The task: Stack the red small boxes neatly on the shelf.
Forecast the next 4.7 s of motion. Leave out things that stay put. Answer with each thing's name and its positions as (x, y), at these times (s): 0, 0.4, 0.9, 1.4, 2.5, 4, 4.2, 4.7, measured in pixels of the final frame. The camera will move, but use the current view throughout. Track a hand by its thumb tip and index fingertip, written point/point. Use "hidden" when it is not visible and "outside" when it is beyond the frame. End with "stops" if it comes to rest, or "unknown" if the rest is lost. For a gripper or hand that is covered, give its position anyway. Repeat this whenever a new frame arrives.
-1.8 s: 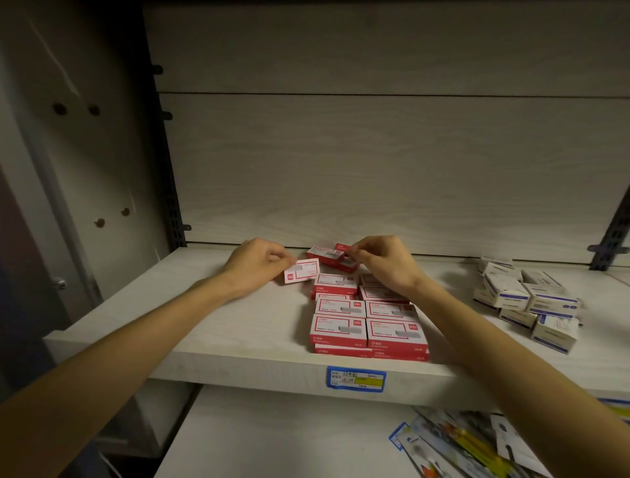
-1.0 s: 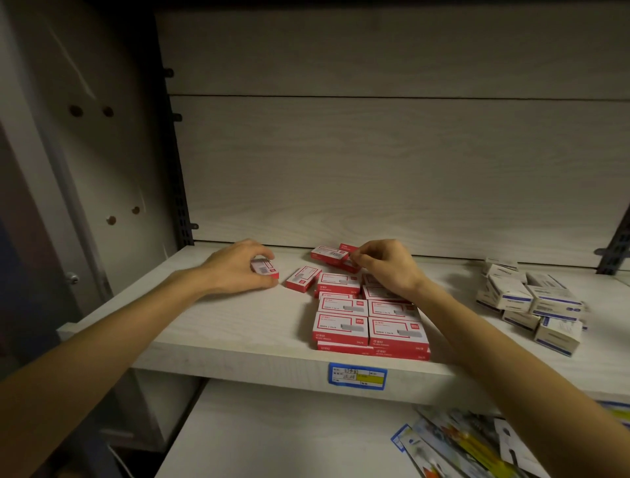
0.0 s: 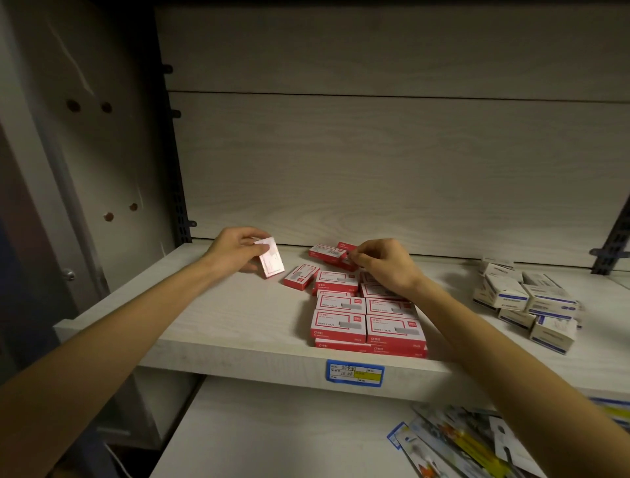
small red staple box: (270, 256) (300, 262) (303, 267) (300, 269) (305, 259) (341, 268) stops
small red staple box: (346, 247) (349, 248) (349, 248) (351, 249) (354, 250) (351, 249) (353, 248) (365, 241)
small red staple box: (328, 253) (328, 253) (328, 253) (328, 253) (328, 253) (326, 253) (325, 253) (316, 247)
left hand: (265, 248)/(270, 239) (309, 257)/(311, 242) (294, 277)/(322, 249) (295, 285)/(314, 253) (318, 272)/(306, 250) (319, 260)/(321, 239) (322, 260)/(323, 243) (311, 258)/(304, 244)
right hand: (354, 252)/(349, 256) (359, 250)/(354, 256) (361, 251)/(357, 256) (365, 253)/(361, 258) (374, 253)/(367, 256) (362, 255)/(362, 250) (366, 249)/(365, 248) (382, 235)/(379, 236)

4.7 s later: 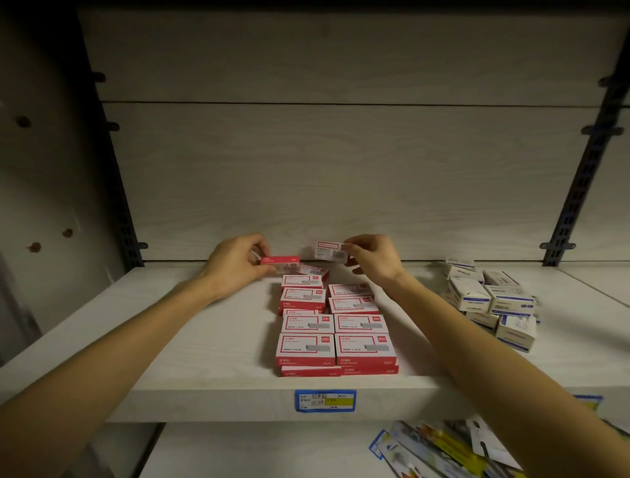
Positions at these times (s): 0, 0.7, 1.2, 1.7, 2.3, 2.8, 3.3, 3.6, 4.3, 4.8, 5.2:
small red staple box: (331, 251) (342, 305) (343, 303) (351, 306) (360, 282) (357, 272) (360, 266) (362, 267) (373, 274) stops
small red staple box: (281, 261) (292, 287) (299, 296) (309, 305) (310, 305) (303, 307) stops
small red staple box: (313, 270) (313, 270) (313, 270) (313, 270) (313, 270) (319, 274) (308, 269) (335, 264) (343, 266) (343, 268) (348, 270)
left hand: (276, 274)/(267, 260) (287, 306)/(287, 281) (292, 301)/(294, 280) (296, 309)/(304, 298) (301, 307)/(306, 301) (322, 266)/(305, 265) (330, 274)/(309, 264) (342, 262)/(338, 265) (350, 282)/(343, 248) (345, 277)/(342, 255) (325, 261)/(326, 255)
right hand: (348, 245)/(345, 245) (340, 296)/(338, 265) (345, 290)/(346, 265) (349, 289)/(348, 269) (363, 277)/(360, 255) (359, 275)/(355, 261) (360, 270)/(354, 264) (366, 264)/(358, 263) (377, 254)/(371, 257) (349, 269)/(353, 264) (359, 271)/(355, 263)

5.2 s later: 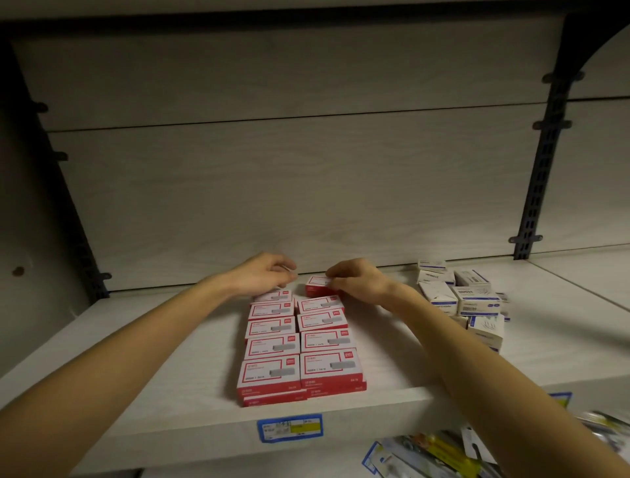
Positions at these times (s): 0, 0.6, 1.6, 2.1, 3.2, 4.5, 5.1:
small red staple box: (320, 283) (310, 292) hidden hidden hidden hidden hidden
left hand: (295, 276)/(297, 269) (277, 294)/(282, 293) (276, 307)/(282, 307) (282, 298)/(260, 276) (274, 345)/(273, 308) (267, 383)/(265, 345) (262, 387)/(262, 343)
right hand: (330, 283)/(327, 275) (318, 285)/(313, 285) (312, 308)/(321, 311) (306, 286)/(324, 260) (319, 336)/(328, 335) (330, 377)/(343, 374) (304, 391)/(332, 360)

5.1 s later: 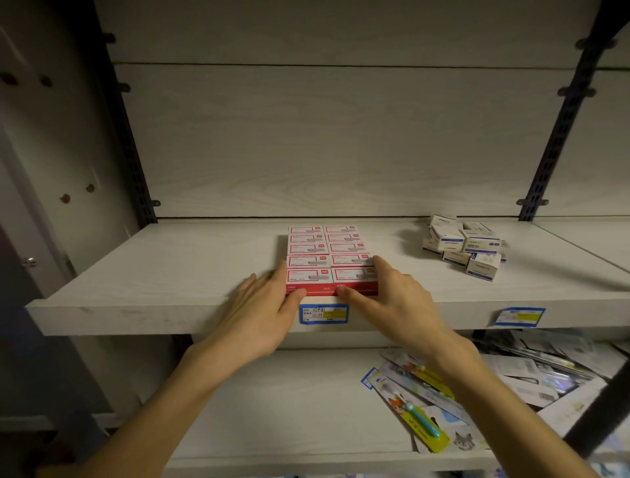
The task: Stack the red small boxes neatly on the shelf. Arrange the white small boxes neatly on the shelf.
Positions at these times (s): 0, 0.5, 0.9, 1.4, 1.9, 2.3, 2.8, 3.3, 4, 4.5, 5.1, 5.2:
left hand: (302, 285)/(301, 256) (304, 285)/(303, 254) (327, 290)/(316, 242) (325, 293)/(316, 237) (314, 229)/(306, 226) (316, 227)/(311, 221) (315, 221)/(313, 222) (319, 288)/(316, 251) (314, 288)/(308, 259) (303, 287)/(300, 266) (327, 273)/(288, 233) (342, 265)/(298, 219)
right hand: (336, 288)/(357, 272) (338, 287)/(355, 273) (343, 257)/(361, 265) (340, 263)/(354, 265) (327, 219)/(331, 213) (326, 225)/(326, 230) (326, 224)/(329, 227) (364, 274)/(372, 246) (352, 288)/(356, 278) (359, 293)/(362, 287) (389, 282)/(399, 248) (421, 273)/(425, 240)

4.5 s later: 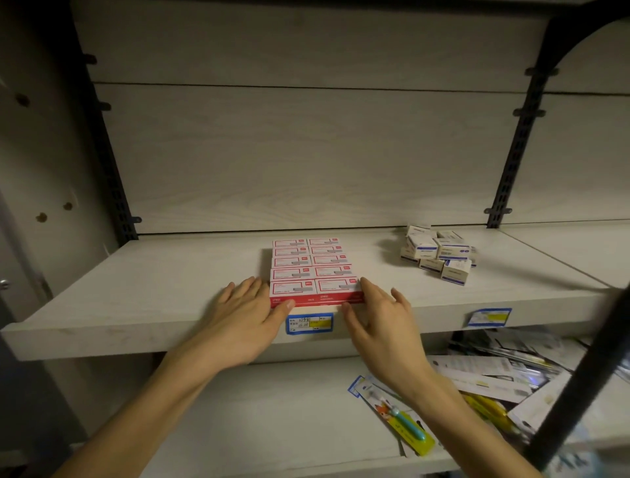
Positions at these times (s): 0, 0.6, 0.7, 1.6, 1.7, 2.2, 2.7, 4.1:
small white and blue box: (422, 245) (422, 245) (422, 245) (424, 246) (423, 248) (436, 250) (425, 272) (443, 284)
small white and blue box: (453, 248) (453, 248) (453, 248) (454, 249) (454, 249) (493, 271) (480, 280) (495, 281)
small white and blue box: hidden hidden hidden hidden hidden hidden (446, 253) (432, 254)
left hand: (289, 298)/(285, 277) (312, 284)/(273, 246) (326, 275)/(282, 232) (439, 255)/(429, 227) (443, 256)/(429, 232) (429, 243)/(436, 235) (422, 253)/(414, 262) (445, 259)/(431, 251)
right hand: (343, 301)/(345, 295) (370, 290)/(379, 257) (399, 280)/(401, 249) (465, 257)/(460, 241) (465, 257)/(459, 241) (508, 282)/(500, 255) (495, 286)/(480, 262) (469, 266)/(456, 252)

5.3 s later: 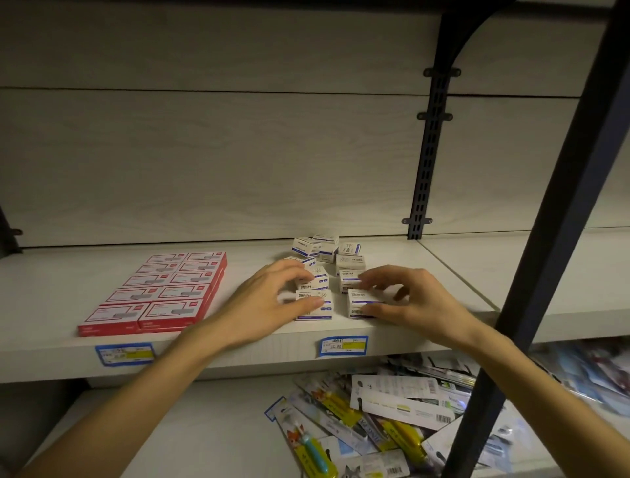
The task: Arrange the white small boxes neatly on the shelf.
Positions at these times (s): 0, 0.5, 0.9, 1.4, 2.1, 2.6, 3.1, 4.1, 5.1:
small white and blue box: (305, 247) (305, 247) (305, 247) (306, 247) (314, 250) (285, 260) (297, 260) (308, 265) (306, 266)
small white and blue box: (349, 249) (349, 249) (349, 249) (349, 249) (349, 249) (349, 249) (351, 250) (340, 259) (340, 259)
small white and blue box: (326, 252) (326, 252) (326, 252) (326, 252) (326, 252) (326, 252) (326, 252) (325, 245) (299, 243)
left hand: (322, 300)/(317, 276) (314, 285)/(315, 268) (322, 287)/(321, 270) (313, 250)/(299, 232) (313, 262)/(309, 249) (292, 259)/(280, 266) (307, 262)/(299, 246) (316, 248)/(317, 243) (290, 225)/(288, 242)
right hand: (362, 309)/(358, 279) (358, 285)/(354, 278) (356, 276)/(353, 272) (345, 263)/(345, 254) (347, 268)/(348, 253) (356, 255)/(359, 257) (352, 253)/(356, 242) (339, 239)/(337, 232) (348, 242)/(345, 231)

